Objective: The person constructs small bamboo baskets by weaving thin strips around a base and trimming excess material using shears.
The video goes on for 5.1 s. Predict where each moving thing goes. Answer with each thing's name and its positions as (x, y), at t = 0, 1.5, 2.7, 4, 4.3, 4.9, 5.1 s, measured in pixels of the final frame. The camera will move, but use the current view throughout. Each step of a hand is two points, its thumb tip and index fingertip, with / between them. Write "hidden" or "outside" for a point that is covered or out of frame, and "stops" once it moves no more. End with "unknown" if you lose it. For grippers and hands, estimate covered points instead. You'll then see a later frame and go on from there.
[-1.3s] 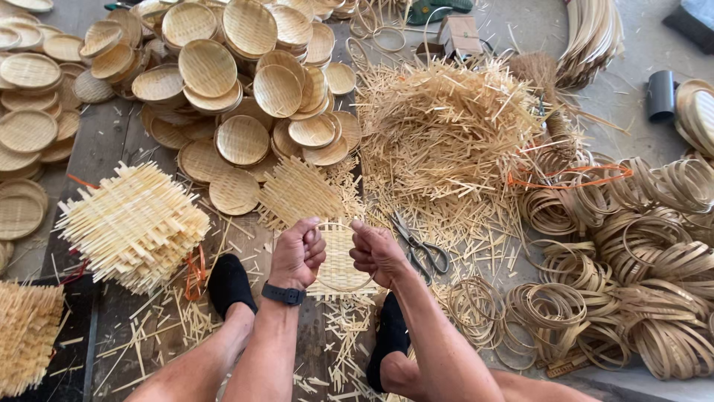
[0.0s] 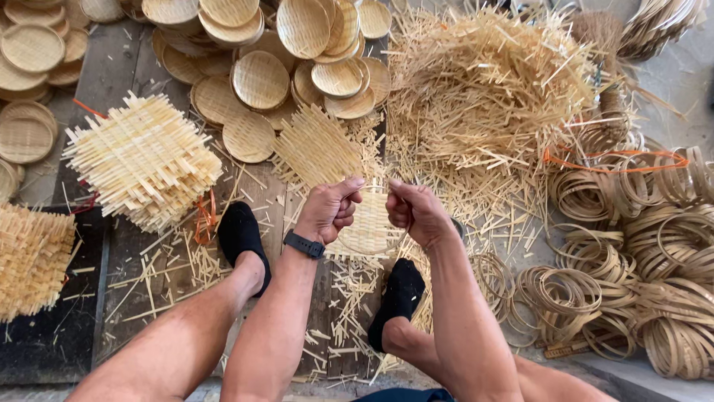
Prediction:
woven bamboo mat: (364, 223) (364, 223) (358, 209) (383, 223) (379, 223) (383, 223) (392, 213)
left hand: (357, 181)/(353, 197) (330, 219)/(325, 216) (335, 211)/(331, 208) (372, 203)/(369, 202) (368, 200)/(363, 201) (366, 248)/(375, 247) (367, 249)/(373, 233)
right hand: (395, 180)/(396, 202) (379, 223)/(384, 216) (384, 215)/(385, 220) (387, 215)/(389, 214) (383, 213)/(388, 218) (523, 217)/(530, 226) (467, 251)/(467, 255)

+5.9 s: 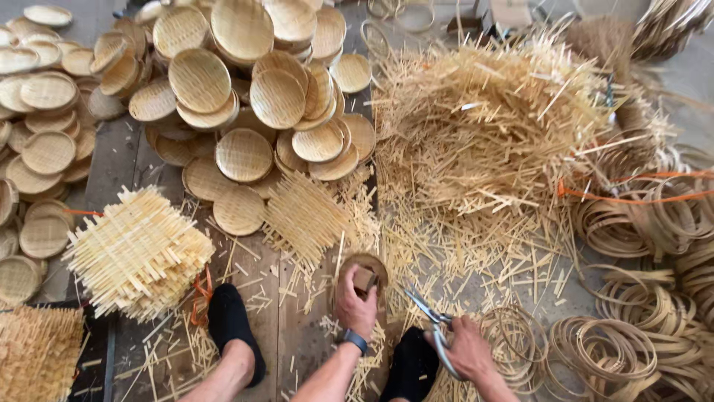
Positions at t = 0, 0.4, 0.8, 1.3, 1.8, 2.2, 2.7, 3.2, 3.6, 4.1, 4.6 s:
metal shears: (435, 323) (428, 296) (430, 291) (421, 283) (418, 279) (420, 281) (417, 276) (418, 282) (417, 286) (423, 289) (450, 276)
round wooden mold with block handle: (363, 276) (372, 279) (370, 281) (370, 279) (377, 278) (380, 281) (371, 279) (366, 281) (371, 284) (371, 288) (373, 291)
woven bamboo mat: (363, 257) (372, 259) (370, 261) (372, 259) (378, 256) (381, 258) (373, 260) (368, 260) (374, 264) (376, 268) hidden
thin bamboo hoop: (363, 276) (372, 279) (370, 281) (370, 279) (377, 278) (380, 281) (371, 279) (366, 281) (371, 284) (371, 288) (373, 291)
left hand: (375, 288)/(359, 266) (380, 292)/(367, 269) (374, 295)/(374, 270) (385, 291)/(379, 271) (382, 293)/(387, 276) (372, 297)/(382, 272) (376, 294)/(381, 272) (371, 292)/(371, 268) (376, 297)/(373, 276) (370, 303)/(374, 274) (377, 300)/(369, 266)
right hand: (426, 334)/(453, 329) (443, 308)/(451, 300) (444, 300)/(456, 292) (427, 299)/(448, 287) (427, 296)/(446, 276) (429, 297)/(449, 281) (436, 288)/(444, 277) (444, 292)/(451, 287) (432, 296)/(448, 287) (430, 294)/(452, 288) (454, 293)/(474, 300)

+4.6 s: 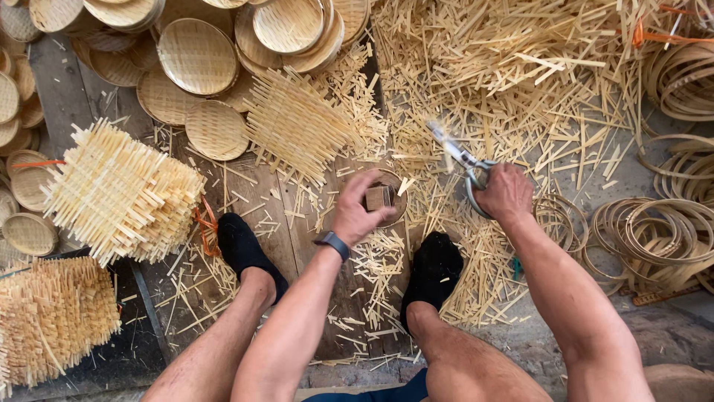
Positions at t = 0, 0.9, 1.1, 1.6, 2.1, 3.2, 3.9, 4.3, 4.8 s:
round wooden mold with block handle: (379, 198) (387, 209) (387, 214) (385, 209) (393, 216) (396, 216) (371, 220) (368, 210) hidden
woven bamboo mat: (296, 125) (296, 125) (296, 125) (296, 125) (296, 125) (296, 125) (308, 128) (211, 112) (364, 209)
thin bamboo hoop: (379, 198) (387, 211) (387, 214) (385, 209) (386, 208) hidden hidden hidden hidden
left hand: (385, 206)/(372, 171) (363, 195)/(359, 191) (368, 221)/(372, 219) (373, 222)/(376, 222) (378, 230)/(369, 213) (370, 198)/(368, 214) (285, 142)/(254, 127) (184, 152)/(177, 154) (340, 229)/(335, 220)
right hand: (472, 184)/(496, 189) (412, 209)/(415, 214) (408, 218)/(411, 219) (405, 226)/(409, 225) (401, 216)/(404, 203) (421, 201)/(402, 205) (388, 219)/(384, 213) (384, 209)/(383, 202) (390, 216)/(396, 204)

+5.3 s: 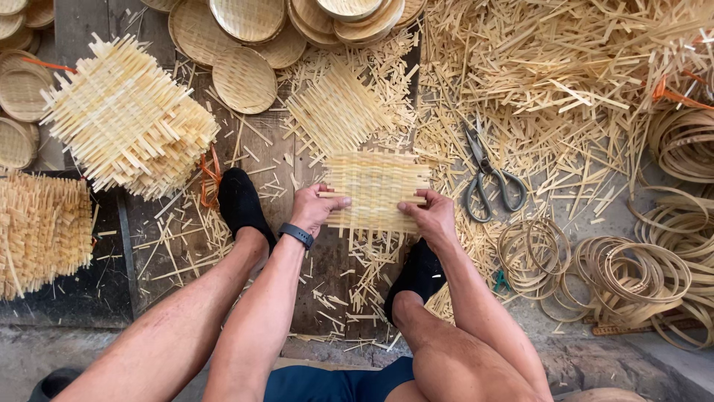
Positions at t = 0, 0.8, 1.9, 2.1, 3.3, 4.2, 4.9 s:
woven bamboo mat: (375, 192) (378, 184) (378, 184) (378, 184) (378, 184) (378, 184) (387, 180)
thin bamboo hoop: hidden (571, 235) (391, 255) (368, 188) (379, 185) (380, 188) (387, 186)
left hand: (345, 200)/(339, 192) (353, 163)/(326, 146) (351, 155)/(363, 199) (316, 141)/(335, 159) (350, 179)/(347, 171) (354, 181)/(349, 174) (387, 158)/(386, 156)
right hand: (401, 206)/(407, 197) (552, 256)/(559, 253) (369, 209)/(370, 194) (422, 155)/(404, 166) (411, 185)/(412, 179) (409, 189)/(412, 184) (373, 208)/(368, 220)

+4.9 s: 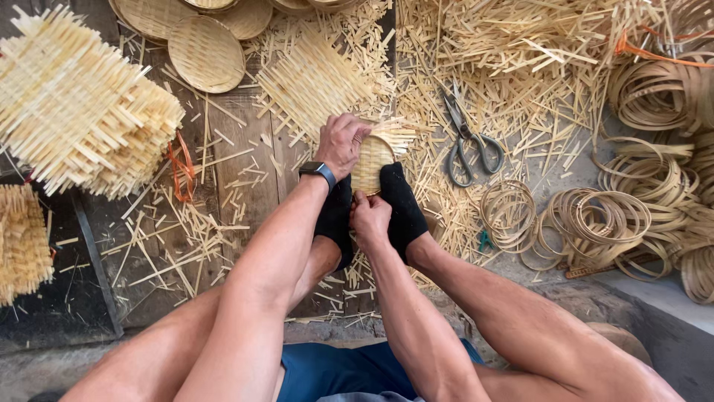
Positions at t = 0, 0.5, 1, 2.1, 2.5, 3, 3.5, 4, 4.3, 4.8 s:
metal shears: (467, 137) (467, 137) (467, 137) (458, 203) (444, 166) (436, 155) (437, 152) stops
woven bamboo mat: (371, 156) (371, 157) (372, 163) (425, 107) (429, 103) (436, 110) (423, 104) (428, 106) (432, 110) (434, 115)
thin bamboo hoop: (370, 163) (366, 164) (360, 155) (386, 143) (391, 144) (396, 148) (383, 144) (390, 149) stops
left hand: (368, 133)/(366, 132) (367, 123)/(358, 139) (365, 142)/(362, 120) (404, 157)/(381, 132) (404, 166)/(389, 137) (400, 170)/(399, 138) (387, 164)/(382, 132) (395, 174)/(397, 145) (386, 170)/(391, 141) (403, 173)/(397, 144)
right hand: (357, 187)/(353, 200) (390, 144)/(392, 155) (483, 132)/(498, 130) (449, 213)/(462, 210) (444, 185)/(469, 174) (452, 164)/(469, 160) (452, 158)/(469, 158) (458, 156)/(475, 149) (470, 157)/(478, 156) (460, 159)/(474, 150)

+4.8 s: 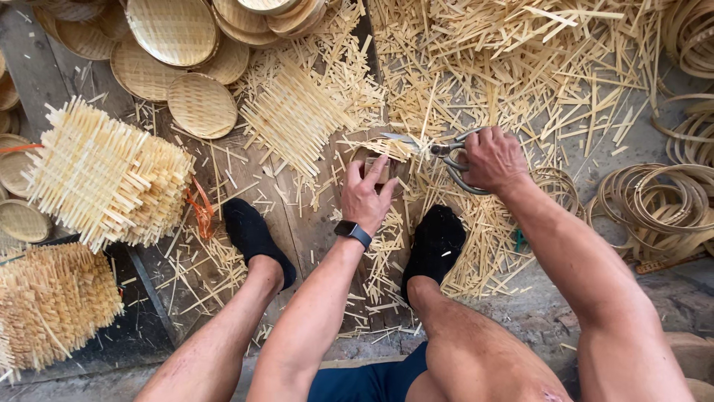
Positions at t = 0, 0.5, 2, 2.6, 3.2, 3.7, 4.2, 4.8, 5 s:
metal shears: (440, 151) (442, 150) (445, 160) (480, 129) stops
round wooden mold with block handle: (377, 168) (379, 167) (377, 176) (382, 177) (388, 190) (389, 181) (385, 187) (403, 186) (384, 190)
woven bamboo mat: (379, 146) (378, 142) hidden hidden hidden hidden (377, 168) outside outside
thin bamboo hoop: (377, 168) (379, 166) (377, 176) (382, 177) (388, 191) (389, 182) (379, 173) outside outside
left hand: (396, 185)/(384, 157) (385, 183)/(388, 159) (387, 188)/(384, 165) (388, 177)/(369, 147) (368, 172)/(363, 169) (373, 193)/(376, 192) (370, 182)/(370, 161) (210, 69)/(214, 43) (331, 139)/(333, 160)
right hand: (464, 157)/(481, 142) (448, 165)/(476, 141) (470, 161)/(485, 158) (483, 155)/(512, 140) (410, 174)/(415, 176) (405, 194)/(409, 200) (390, 193)/(392, 190) (421, 187)/(420, 206) (403, 195)/(388, 191)

